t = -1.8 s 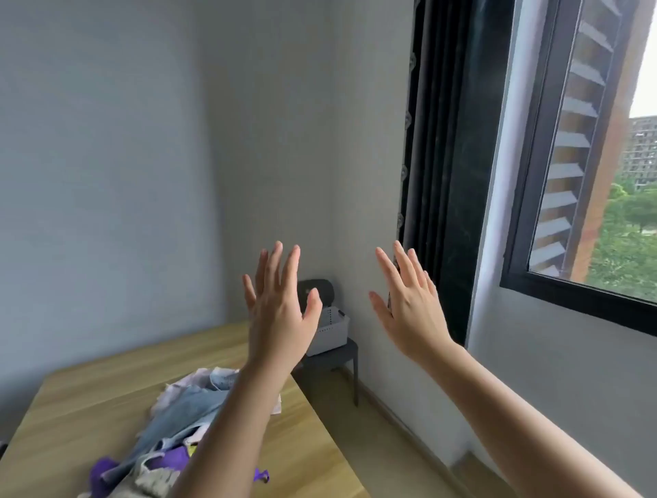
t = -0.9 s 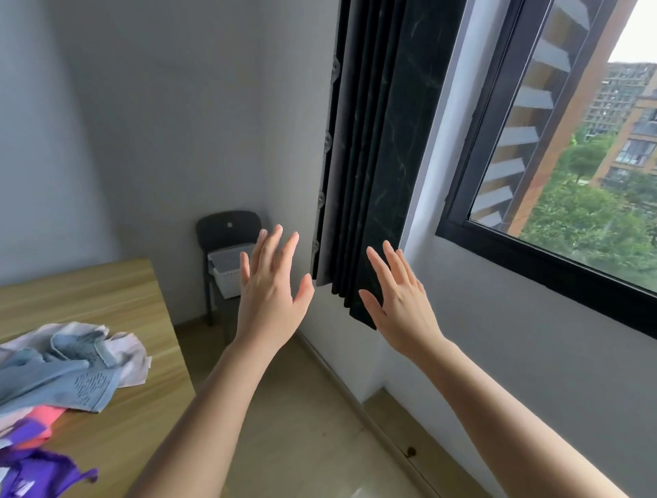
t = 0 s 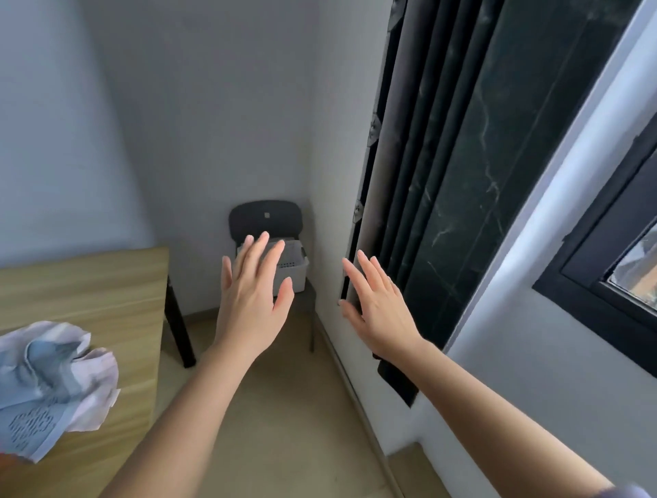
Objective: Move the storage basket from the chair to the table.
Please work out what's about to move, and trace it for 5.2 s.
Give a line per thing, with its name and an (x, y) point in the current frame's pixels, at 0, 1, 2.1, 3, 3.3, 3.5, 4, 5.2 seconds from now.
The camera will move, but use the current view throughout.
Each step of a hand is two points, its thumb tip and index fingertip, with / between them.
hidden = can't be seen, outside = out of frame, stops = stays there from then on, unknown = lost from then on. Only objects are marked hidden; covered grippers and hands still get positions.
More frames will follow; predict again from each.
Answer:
white perforated storage basket: (282, 265) (282, 265) (272, 265) (272, 249) (266, 248) (261, 252) (252, 254) (145, 340)
left hand: (284, 280)/(279, 248) (260, 215)/(257, 203) (253, 246)/(244, 243) (239, 228)/(243, 234) (230, 230)/(233, 235) (222, 234)/(223, 239) (212, 244)/(215, 244) (118, 393)/(122, 382)
right hand: (340, 298)/(346, 256) (293, 215)/(299, 201) (296, 241)/(306, 240) (301, 228)/(300, 230) (295, 225)/(294, 230) (293, 226)/(294, 230) (296, 233)/(293, 231) (191, 351)/(185, 327)

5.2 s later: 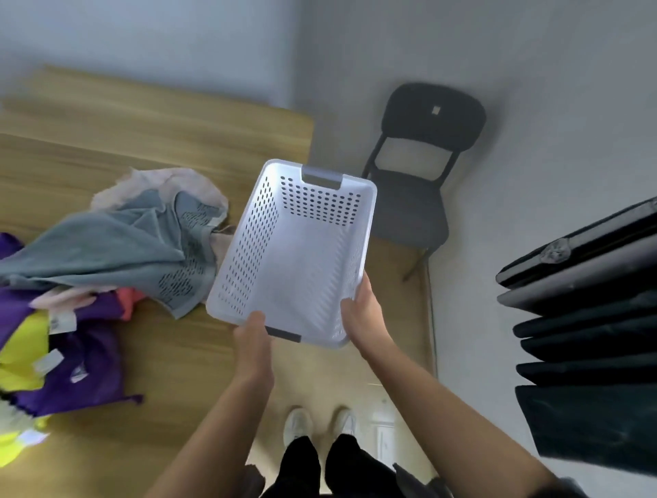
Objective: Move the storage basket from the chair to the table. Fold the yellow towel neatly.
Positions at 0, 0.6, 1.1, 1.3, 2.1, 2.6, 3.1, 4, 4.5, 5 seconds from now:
white perforated storage basket: (296, 255) (218, 248) (189, 252) (191, 255) (199, 273) stops
left hand: (266, 317)/(269, 302) (183, 316)/(170, 305) (153, 316)/(145, 309) (152, 315)/(153, 313) outside outside outside outside (12, 483)/(35, 471) outside
right hand: (349, 305)/(344, 264) (273, 291)/(276, 253) (242, 295)/(245, 254) (236, 296)/(246, 261) (384, 494)/(379, 453) outside outside outside/(18, 496) (47, 486)/(54, 460) outside

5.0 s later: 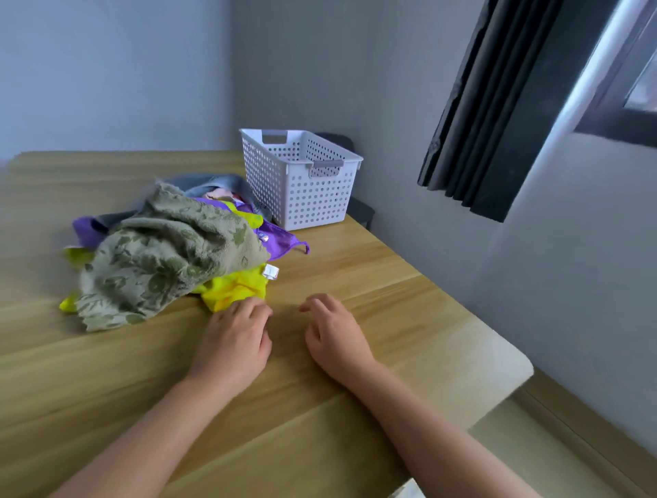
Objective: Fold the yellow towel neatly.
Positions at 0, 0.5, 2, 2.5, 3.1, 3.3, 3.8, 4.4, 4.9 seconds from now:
yellow towel: (233, 287) (233, 286) (272, 275) (247, 276) (255, 279) (260, 279) (305, 308) (332, 293) (295, 240)
olive green floral cloth: (164, 257) (140, 259) (70, 278) stops
left hand: (263, 335)/(266, 324) (204, 313)/(210, 281) (207, 286)/(213, 281) (150, 287)/(157, 260) (208, 280)/(202, 286) (196, 307)/(186, 294) (213, 254)/(208, 256) (187, 161)/(166, 172) (23, 35)/(21, 82)
right hand: (314, 327)/(301, 311) (251, 299)/(243, 264) (312, 264)/(303, 259) (344, 273)/(334, 262) (332, 271)/(319, 260) (340, 276)/(330, 260) (388, 254)/(374, 265) (421, 144)/(420, 173) (449, 116)/(498, 147)

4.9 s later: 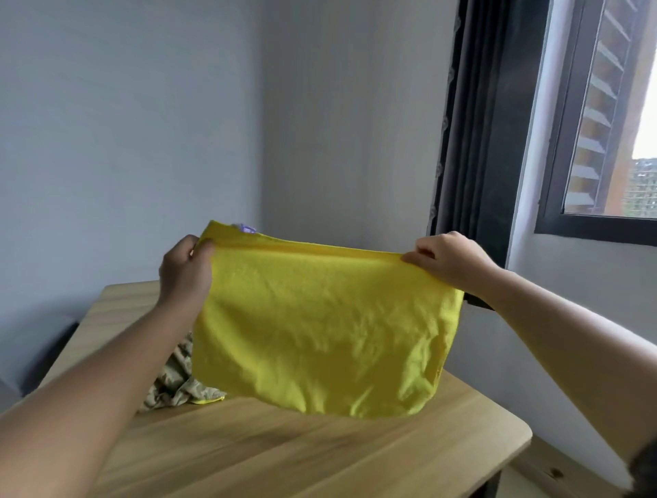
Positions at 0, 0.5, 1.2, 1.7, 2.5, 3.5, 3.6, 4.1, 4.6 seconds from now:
yellow towel: (326, 327) (264, 376) (300, 366) (332, 338) (317, 287) (311, 466) (308, 465) (302, 464) (306, 456)
left hand: (207, 242)/(204, 262) (276, 255)/(269, 273) (308, 281)/(286, 293) (251, 248)/(244, 256) (244, 237)/(245, 246) (232, 412)/(234, 407) (229, 409)/(231, 405) (228, 415)/(230, 403) (233, 393)/(239, 388)
right hand: (402, 253)/(430, 266) (368, 273)/(377, 277) (378, 258)/(367, 262) (412, 228)/(401, 229) (413, 247)/(406, 252) (380, 398)/(380, 402) (376, 393)/(377, 394) (365, 400)/(366, 388) (367, 410)/(369, 403)

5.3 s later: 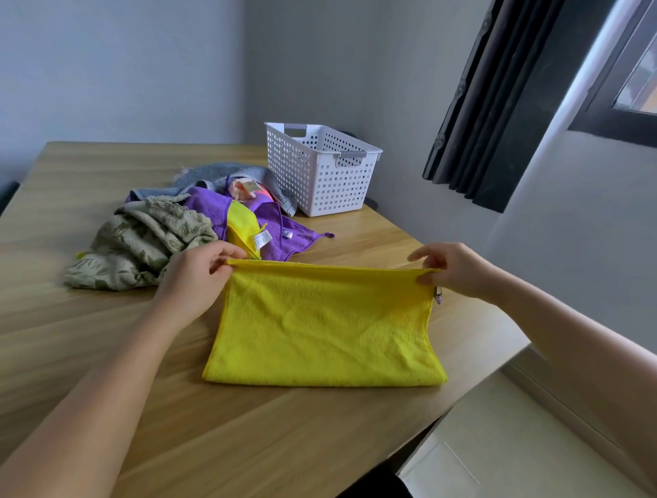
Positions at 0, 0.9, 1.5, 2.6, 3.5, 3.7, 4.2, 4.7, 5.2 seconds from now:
yellow towel: (326, 327) (316, 330) (330, 364) (354, 371) (357, 340) (346, 325) (345, 326) (343, 331) (342, 335)
left hand: (226, 266)/(246, 256) (291, 307)/(289, 286) (307, 332)/(278, 327) (353, 464)/(324, 357) (303, 297)/(289, 318) (290, 283)/(284, 301) (270, 312)/(285, 293) (332, 313)/(318, 282) (334, 324)/(303, 298)
right hand: (416, 278)/(408, 267) (333, 292)/(337, 268) (357, 299)/(370, 272) (391, 451)/(367, 402) (395, 294)/(389, 308) (384, 287)/(392, 302) (407, 299)/(397, 283) (349, 318)/(366, 286) (355, 325)/(349, 293)

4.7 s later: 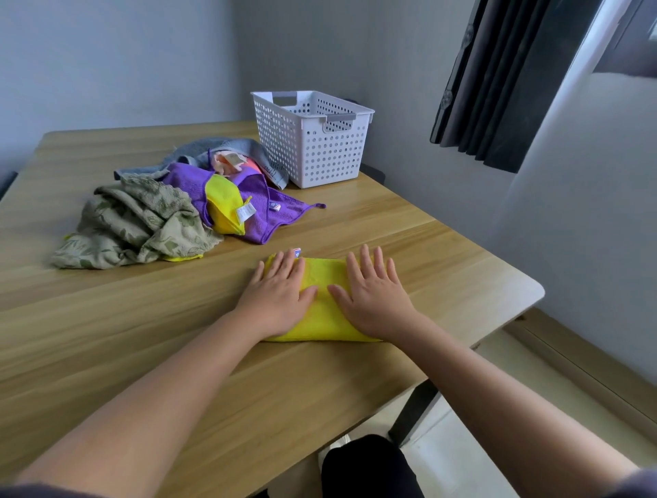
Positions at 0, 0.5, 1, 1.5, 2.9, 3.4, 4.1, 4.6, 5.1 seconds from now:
yellow towel: (324, 300) (321, 304) (324, 319) (323, 330) (350, 364) (341, 333) (338, 333) (319, 322) (361, 282)
left hand: (314, 283)/(302, 252) (314, 294)/(285, 269) (308, 316)/(299, 282) (308, 298)/(295, 264) (311, 355)/(306, 380) (301, 287)/(278, 294) (295, 292)/(292, 270) (266, 272)/(251, 259) (282, 277)/(274, 252)
right hand: (332, 287)/(351, 254) (337, 294)/(333, 262) (333, 302)/(339, 267) (330, 311)/(333, 274) (403, 338)/(409, 366) (382, 283)/(389, 304) (358, 299)/(343, 267) (311, 327)/(295, 282) (345, 284)/(336, 257)

